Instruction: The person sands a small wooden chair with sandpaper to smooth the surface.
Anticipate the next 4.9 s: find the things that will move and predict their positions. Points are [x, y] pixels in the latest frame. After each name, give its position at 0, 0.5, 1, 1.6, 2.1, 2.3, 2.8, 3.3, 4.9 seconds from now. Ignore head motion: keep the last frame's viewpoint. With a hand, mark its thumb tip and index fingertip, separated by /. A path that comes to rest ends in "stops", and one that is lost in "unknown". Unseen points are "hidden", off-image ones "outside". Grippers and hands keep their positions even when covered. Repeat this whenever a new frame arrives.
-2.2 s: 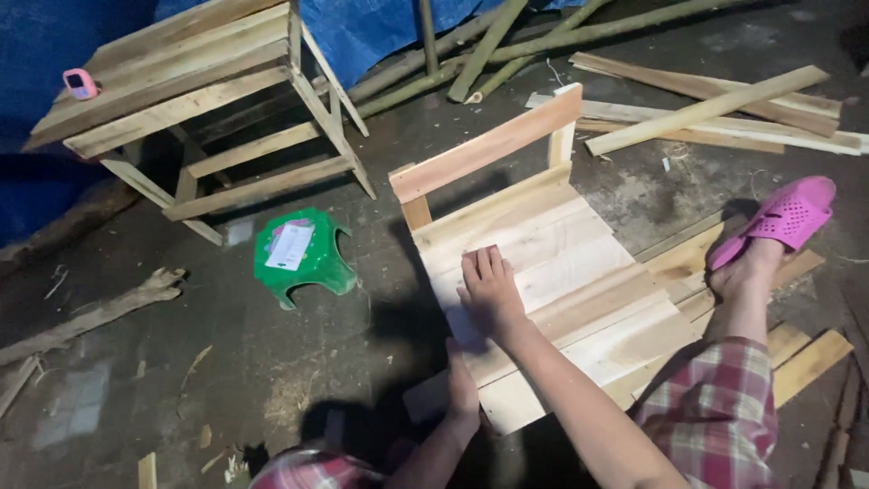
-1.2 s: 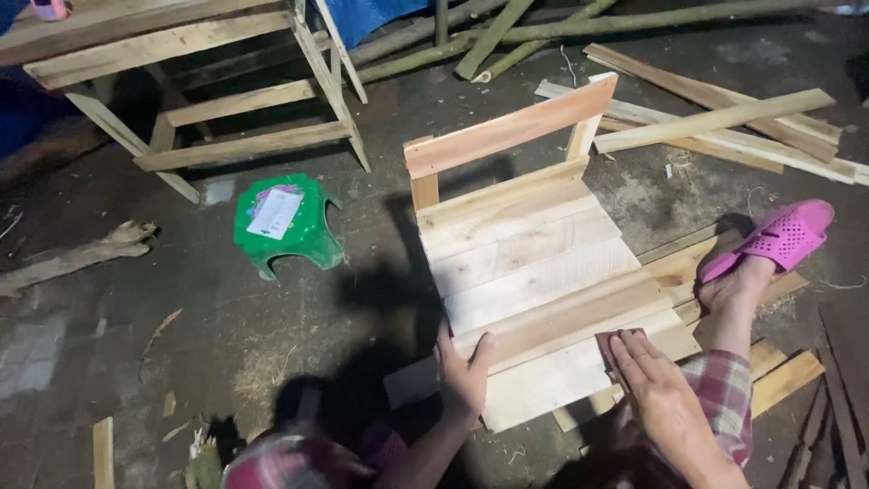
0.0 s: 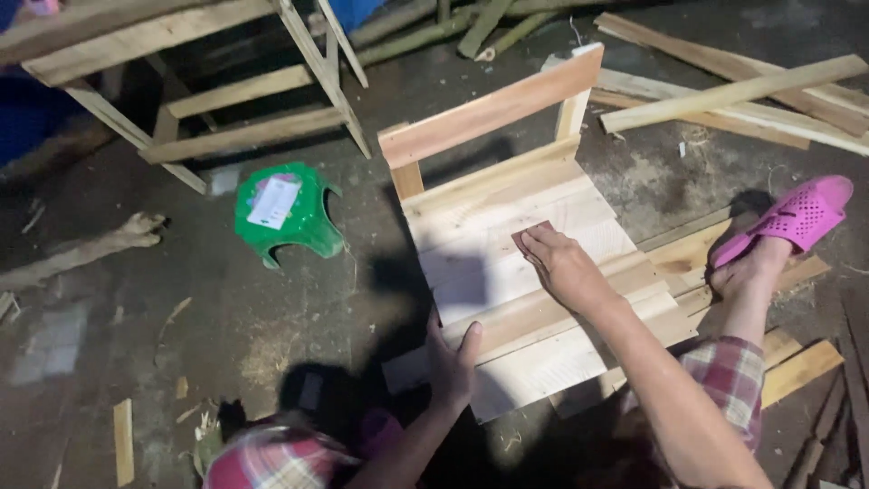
reddish-brown sandpaper: [536, 240] [579, 264] [602, 258] [510, 272] [490, 291] [496, 283] [598, 269] [532, 305] [576, 330]
right hand: [525, 255]/[518, 243] [579, 282]/[570, 256] [591, 278]/[587, 249] [507, 282]/[509, 265] [490, 292]/[487, 289] [495, 290]/[486, 273] [613, 296]/[605, 260] [525, 312]/[515, 298] [581, 338]/[569, 316]

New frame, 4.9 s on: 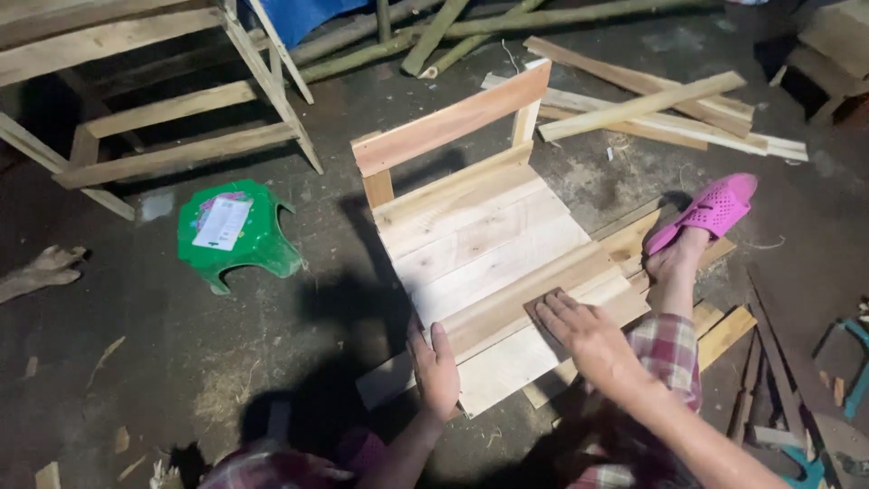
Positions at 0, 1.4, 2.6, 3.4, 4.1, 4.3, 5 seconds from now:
reddish-brown sandpaper: [547, 308] [624, 302] [629, 461] [655, 311] [579, 196] [582, 184] [591, 214]
left hand: [438, 327]/[417, 312] [468, 317]/[424, 309] [528, 451]/[514, 384] [485, 365]/[461, 338] [417, 431]/[391, 391] [384, 430]/[374, 411] [474, 487]/[451, 439]
right hand: [552, 315]/[540, 296] [625, 322]/[607, 295] outside/[623, 452] [668, 312]/[655, 286] [587, 193]/[582, 193] [590, 183]/[579, 186] [600, 221]/[591, 217]

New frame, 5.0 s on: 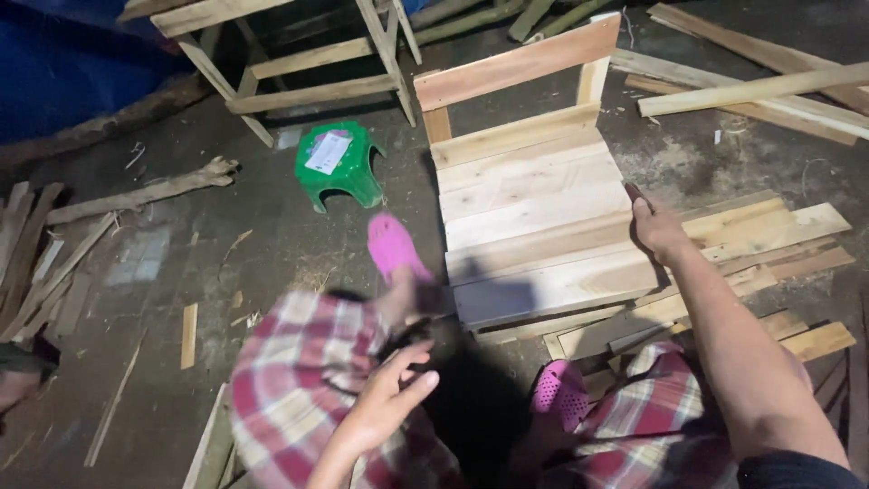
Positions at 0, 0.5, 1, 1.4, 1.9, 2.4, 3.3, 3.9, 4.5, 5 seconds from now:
reddish-brown sandpaper: [634, 197] [597, 195] [578, 139] [558, 246] [528, 177] [469, 178] [571, 166] [555, 159] [557, 217] [581, 227]
left hand: [429, 379]/[427, 345] [447, 273]/[434, 257] [452, 235]/[442, 220] [455, 232]/[432, 218] [457, 234]/[433, 217] [454, 229]/[440, 218] [458, 224]/[433, 225] [460, 221]/[437, 220] [457, 222]/[436, 221] [456, 227]/[436, 223]
right hand: [641, 204]/[637, 201] [598, 202]/[597, 184] [567, 153]/[566, 138] [556, 274]/[552, 239] [523, 174]/[523, 166] [476, 189]/[465, 172] [561, 184]/[561, 164] [559, 174]/[548, 158] [557, 234]/[545, 218] [589, 251]/[572, 221]

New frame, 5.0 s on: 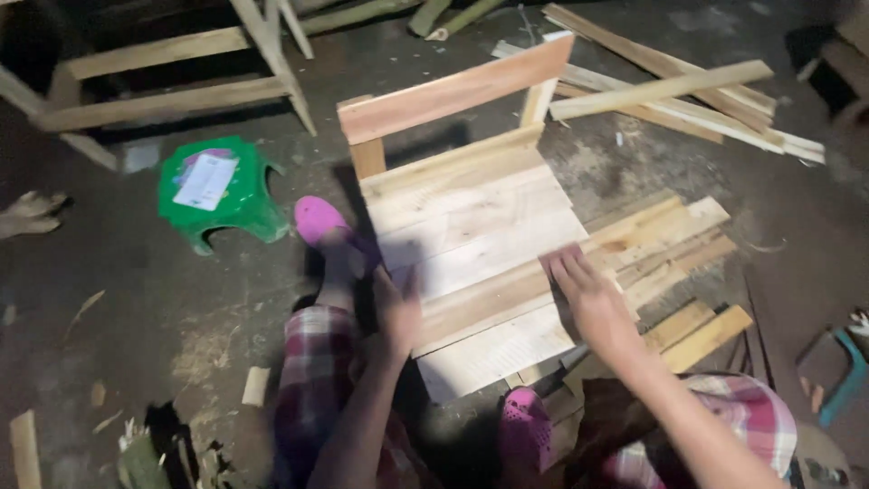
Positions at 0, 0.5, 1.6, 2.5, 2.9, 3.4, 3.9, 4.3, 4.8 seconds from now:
reddish-brown sandpaper: [563, 264] [498, 180] [551, 296] [572, 305] [515, 165] [576, 269] [535, 217] [486, 318] [508, 351]
left hand: [416, 268]/[388, 262] [415, 266]/[385, 264] [423, 271]/[404, 267] [424, 270]/[404, 254] [422, 265]/[393, 256] [425, 264]/[396, 257] [413, 265]/[393, 259] [414, 274]/[396, 258] [473, 331]/[458, 292]
right hand: [575, 290]/[552, 257] [499, 196]/[491, 182] [569, 321]/[539, 294] [593, 334]/[563, 295] [520, 185]/[505, 164] [584, 289]/[563, 266] [531, 242]/[516, 213] [507, 346]/[470, 320] [542, 381]/[508, 350]

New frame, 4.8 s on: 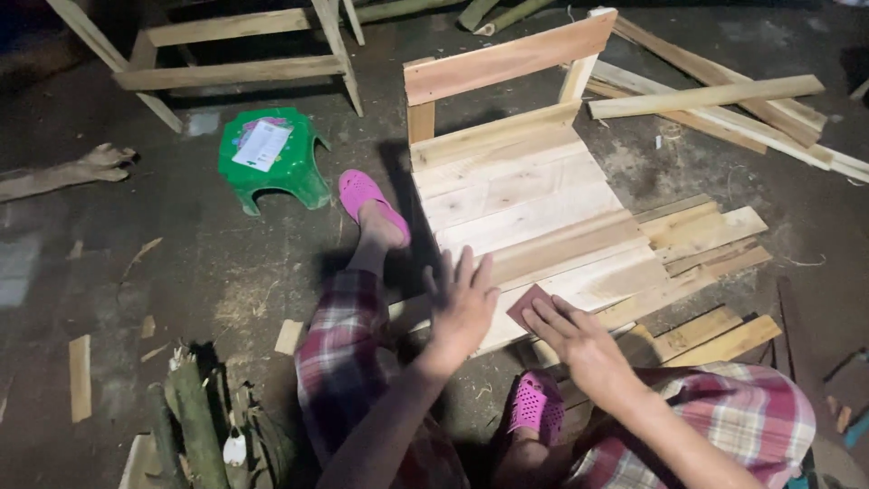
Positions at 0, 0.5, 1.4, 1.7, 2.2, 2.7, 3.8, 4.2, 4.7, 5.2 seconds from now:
small wooden chair: [519, 194] [519, 194] [519, 194] [519, 194] [526, 206] [500, 223] [495, 216] stops
reddish-brown sandpaper: [532, 308] [633, 242] [628, 178] [635, 205] [639, 240] [600, 275] [598, 197] [610, 212] [600, 256] [597, 227]
left hand: [500, 289]/[489, 253] [572, 328]/[549, 269] [598, 314]/[589, 264] [530, 305]/[493, 271] [459, 282]/[422, 261] [421, 290]/[400, 258] [555, 253]/[562, 212] [573, 244]/[566, 219] [572, 245]/[568, 211] [569, 251]/[566, 215]
right hand: [562, 338]/[532, 306] [646, 266]/[643, 240] [641, 173]/[632, 169] [645, 212]/[632, 203] [645, 245]/[633, 232] [600, 286]/[598, 267] [598, 200]/[587, 205] [619, 218]/[609, 222] [611, 258]/[600, 253] [605, 241]/[593, 231]

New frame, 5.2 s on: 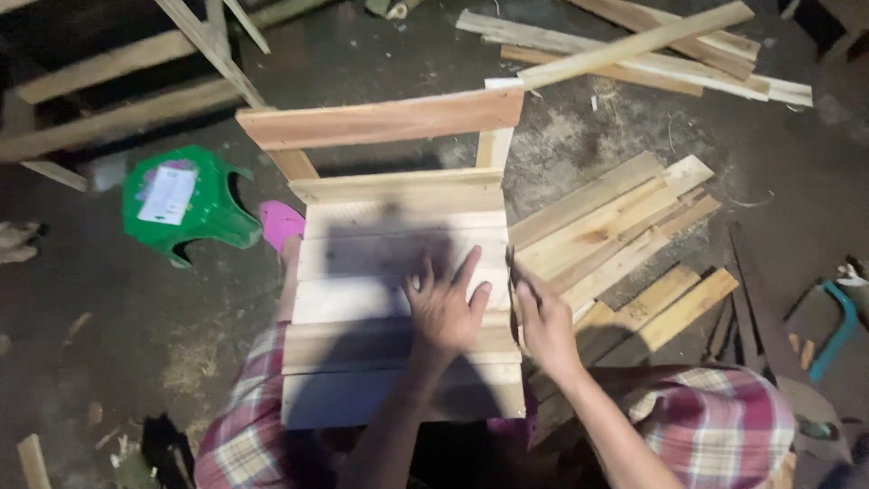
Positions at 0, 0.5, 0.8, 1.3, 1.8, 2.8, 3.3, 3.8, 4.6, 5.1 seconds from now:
reddish-brown sandpaper: [512, 265] [510, 220] [538, 280] [516, 325] [533, 291] [533, 276] [555, 429] [533, 336] [513, 227] [544, 271]
left hand: [491, 290]/[481, 249] [489, 285]/[479, 246] [487, 290]/[477, 251] [485, 283]/[471, 249] [516, 347]/[496, 297] [524, 449]/[501, 348] [515, 426]/[498, 348] [523, 427]/[495, 343] [515, 448]/[495, 353] [522, 448]/[491, 355]
right hand: [521, 283]/[510, 268] [514, 232]/[508, 239] [547, 292]/[542, 280] [529, 361]/[521, 328] [538, 298]/[531, 294] [543, 293]/[534, 284] [579, 449]/[569, 412] [540, 362]/[534, 333] [520, 234]/[518, 225] [556, 276]/[551, 270]

